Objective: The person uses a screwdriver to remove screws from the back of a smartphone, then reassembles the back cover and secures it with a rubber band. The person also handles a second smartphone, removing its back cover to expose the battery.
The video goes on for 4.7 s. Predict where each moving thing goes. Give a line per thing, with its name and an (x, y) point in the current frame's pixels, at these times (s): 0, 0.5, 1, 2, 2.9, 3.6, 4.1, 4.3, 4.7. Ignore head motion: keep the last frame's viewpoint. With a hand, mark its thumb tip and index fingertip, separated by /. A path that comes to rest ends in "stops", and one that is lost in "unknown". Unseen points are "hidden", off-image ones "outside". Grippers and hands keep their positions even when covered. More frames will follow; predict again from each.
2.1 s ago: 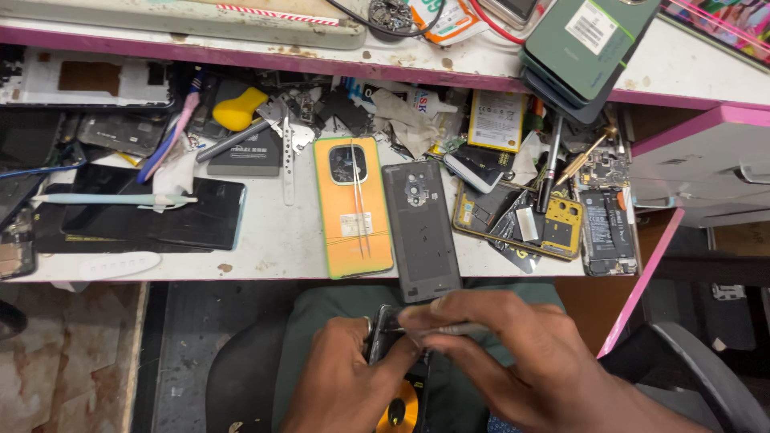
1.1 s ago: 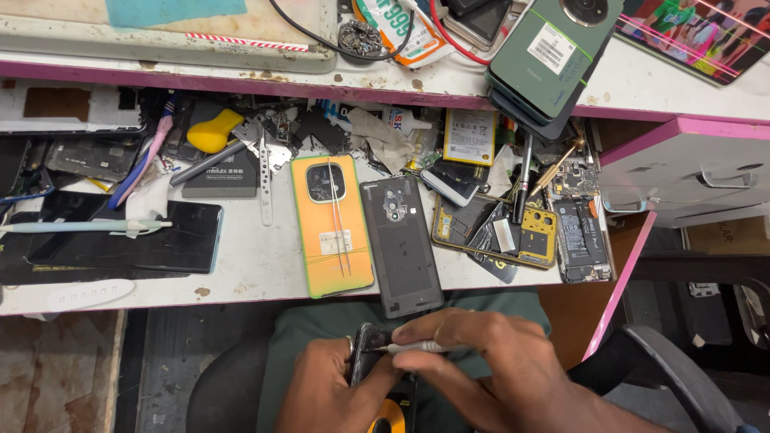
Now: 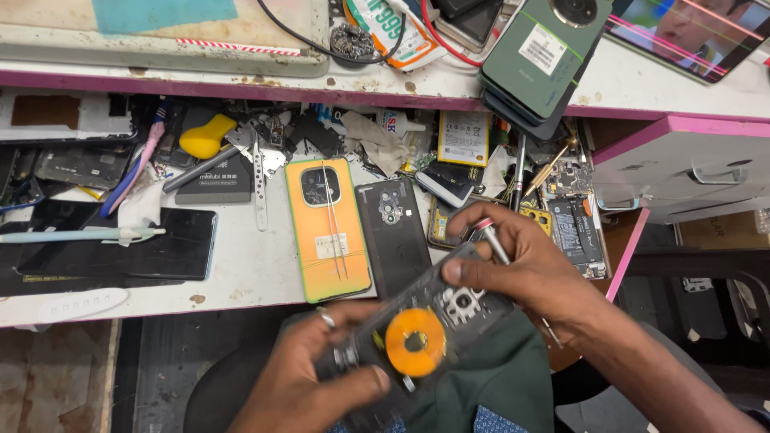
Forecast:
black smartphone with exposed orange charging coil: (419, 337) (423, 402) (368, 349) (356, 354) (351, 352) (356, 354) (349, 350) stops
silver precision screwdriver with pink cap: (517, 279) (505, 298) (490, 223) (467, 226) (445, 271) (441, 271) (455, 279) (456, 300) (453, 318)
left hand: (381, 378)/(385, 315) (434, 398)/(426, 410) (379, 325)/(386, 324) (374, 326)/(374, 336) (375, 328)/(374, 327) (380, 333)/(379, 319) (371, 326)/(370, 328) (370, 327)/(369, 327) (373, 331)/(372, 322)
right hand: (446, 275)/(451, 242) (453, 252)/(451, 268) (487, 201)/(496, 184) (446, 242)/(464, 224) (450, 254)/(455, 234) (443, 256)/(448, 240) (451, 280)/(477, 253) (448, 304)/(478, 277) (446, 328)/(484, 301)

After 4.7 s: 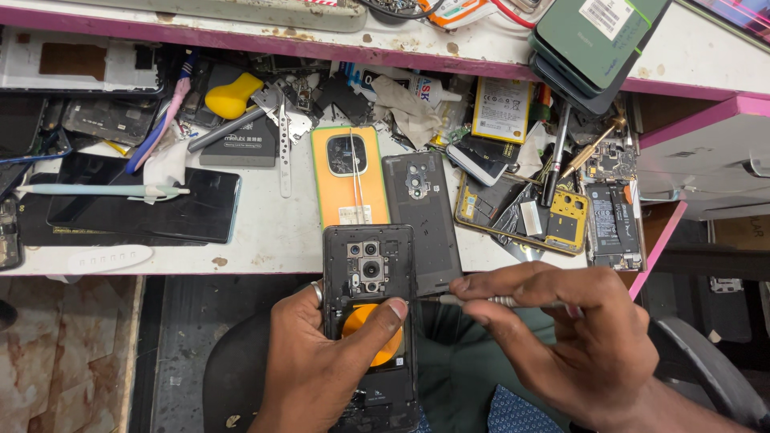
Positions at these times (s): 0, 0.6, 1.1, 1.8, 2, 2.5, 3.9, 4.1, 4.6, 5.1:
black smartphone with exposed orange charging coil: (369, 325) (370, 326) (372, 328) (379, 332) (379, 330) (377, 334) (397, 311) (397, 311) (398, 311) (406, 318)
silver precision screwdriver with pink cap: (491, 302) (481, 318) (480, 315) (484, 315) (480, 311) (487, 312) (511, 244) (510, 242) (532, 227) (544, 217)
left hand: (399, 308)/(397, 299) (399, 312)/(396, 302) (398, 309)/(398, 296) (406, 313)/(404, 302) (406, 312)/(403, 310) (405, 311)/(399, 301) (422, 296)/(419, 280) (423, 295)/(420, 289) (424, 294)/(419, 290) (431, 302)/(426, 298)
right hand: (481, 312)/(529, 287) (464, 331)/(514, 312) (444, 326)/(469, 279) (454, 333)/(472, 284) (473, 344)/(482, 298) (457, 325)/(482, 288) (498, 257)/(520, 238) (498, 256)/(518, 233) (531, 229)/(563, 212) (553, 215)/(570, 205)

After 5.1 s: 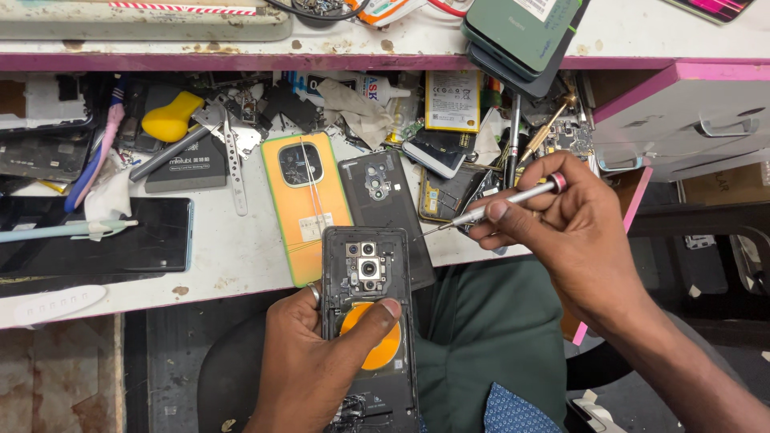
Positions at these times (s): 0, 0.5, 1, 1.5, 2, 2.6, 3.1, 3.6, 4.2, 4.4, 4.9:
black smartphone with exposed orange charging coil: (369, 327) (374, 329) (376, 330) (373, 331) (375, 334) (385, 341) (386, 350) (374, 347) (370, 349) (363, 346) (354, 344)
silver precision screwdriver with pink cap: (496, 207) (490, 212) (486, 216) (492, 228) (482, 261) (491, 264) (488, 248) (473, 251) (475, 249) (476, 237) (441, 216)
left hand: (393, 307)/(389, 303) (398, 310)/(394, 308) (399, 310)/(395, 311) (399, 311)/(397, 308) (405, 313)/(396, 310) (413, 324)/(407, 319) (411, 332)/(399, 328) (402, 328)/(394, 327) (395, 334)/(389, 326) (389, 328)/(386, 318) (380, 326)/(378, 316)
right hand: (504, 204)/(520, 192) (496, 208)/(512, 196) (494, 214)/(510, 198) (485, 237)/(513, 210) (459, 283)/(500, 240) (457, 281)/(479, 237) (458, 282)/(497, 229) (468, 280)/(483, 246) (463, 258)/(490, 227) (464, 243)/(498, 219) (437, 223)/(453, 216)

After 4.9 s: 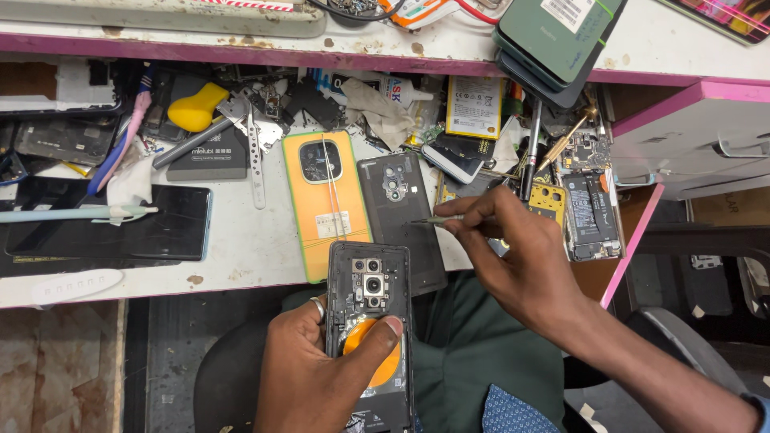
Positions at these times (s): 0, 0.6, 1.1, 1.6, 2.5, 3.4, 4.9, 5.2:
black smartphone with exposed orange charging coil: (368, 342) (370, 341) (367, 341) (367, 341) (383, 347) (384, 349) (410, 340) (417, 342)
silver precision screwdriver with pink cap: (460, 219) (455, 216) (462, 217) (482, 210) (432, 271) (425, 278) (463, 266) (466, 270)
left hand: (394, 324)/(392, 315) (397, 320)/(393, 315) (395, 319)/(391, 316) (391, 323)/(388, 319) (409, 337)/(406, 334) (411, 340)/(407, 339) (367, 338)/(380, 312) (374, 325)/(400, 308)
right hand: (455, 226)/(472, 220) (454, 226)/(469, 219) (459, 219)/(480, 211) (481, 210)/(505, 198) (444, 260)/(452, 254) (434, 267)/(445, 257) (472, 255)/(490, 239) (475, 258)/(490, 241)

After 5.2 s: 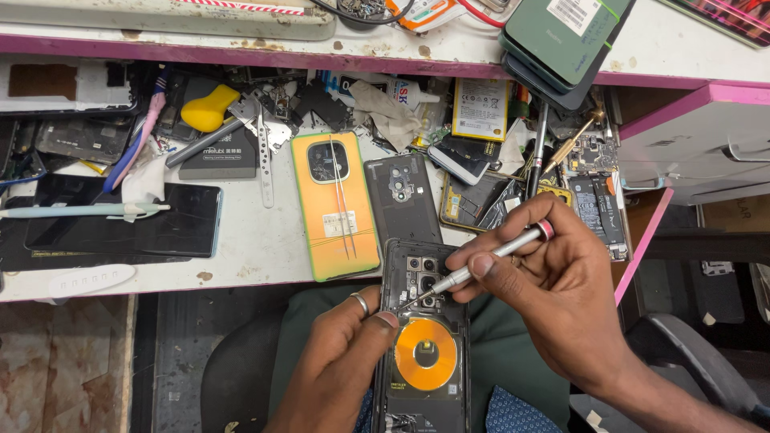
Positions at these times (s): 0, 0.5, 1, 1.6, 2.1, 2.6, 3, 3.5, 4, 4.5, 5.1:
silver precision screwdriver with pink cap: (476, 268) (507, 290) (482, 320) (463, 337) (467, 337) (454, 335) (457, 344) (471, 340) (523, 258) (514, 291) (523, 295)
left hand: (383, 322)/(408, 307) (401, 331)/(431, 307) (400, 329)/(428, 302) (397, 330)/(417, 299) (394, 335)/(414, 306) (395, 330)/(413, 300) (398, 329)/(414, 316) (390, 331)/(409, 302) (400, 339)/(421, 298) (389, 326)/(417, 315) (403, 324)/(426, 313)
right hand: (485, 256)/(500, 239) (500, 290)/(543, 266) (479, 325)/(517, 297) (452, 359)/(468, 326) (421, 358)/(457, 292) (439, 375)/(474, 338) (436, 367)/(443, 340) (429, 349)/(449, 304) (476, 256)/(474, 236) (460, 294)/(450, 285) (469, 291)/(448, 279)

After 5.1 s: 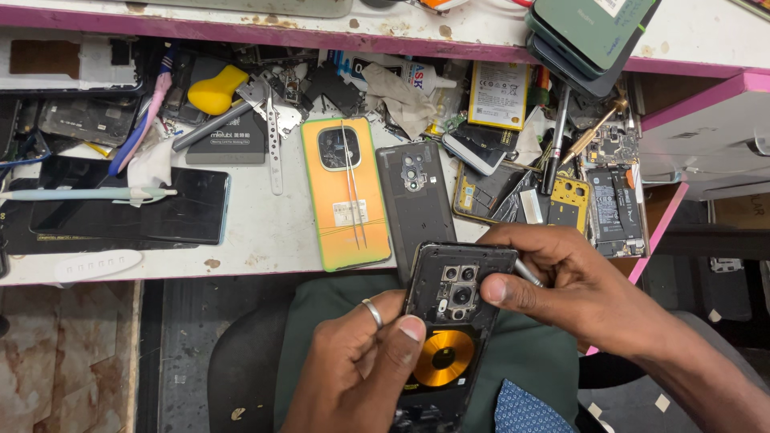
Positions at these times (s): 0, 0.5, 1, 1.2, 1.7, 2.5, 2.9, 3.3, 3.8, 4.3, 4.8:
black smartphone with exposed orange charging coil: (448, 340) (451, 345) (445, 344) (424, 324) (418, 353) (416, 372) (411, 379) (406, 388) (403, 382) (407, 380) (415, 373)
silver precision screwdriver with pink cap: (544, 292) (543, 304) (541, 302) (529, 287) (510, 316) (502, 321) (498, 324) (544, 222) (502, 198) (503, 192) (484, 231)
left hand: (416, 317)/(438, 307) (438, 360)/(446, 296) (417, 335)/(436, 319) (392, 304)/(413, 287) (419, 331)/(425, 324) (433, 341)/(428, 326) (446, 343)/(447, 336) (409, 324)/(393, 346) (409, 317)/(408, 336) (403, 316)/(404, 332) (408, 313)/(416, 293)
right hand: (487, 286)/(463, 272) (487, 273)/(466, 275) (482, 278)/(466, 278) (472, 292)/(470, 287) (466, 369)/(448, 323) (460, 382)/(440, 321) (466, 385)/(462, 341) (568, 161)/(548, 179) (501, 198)/(523, 179) (501, 189)/(519, 169) (506, 198)/(497, 190)

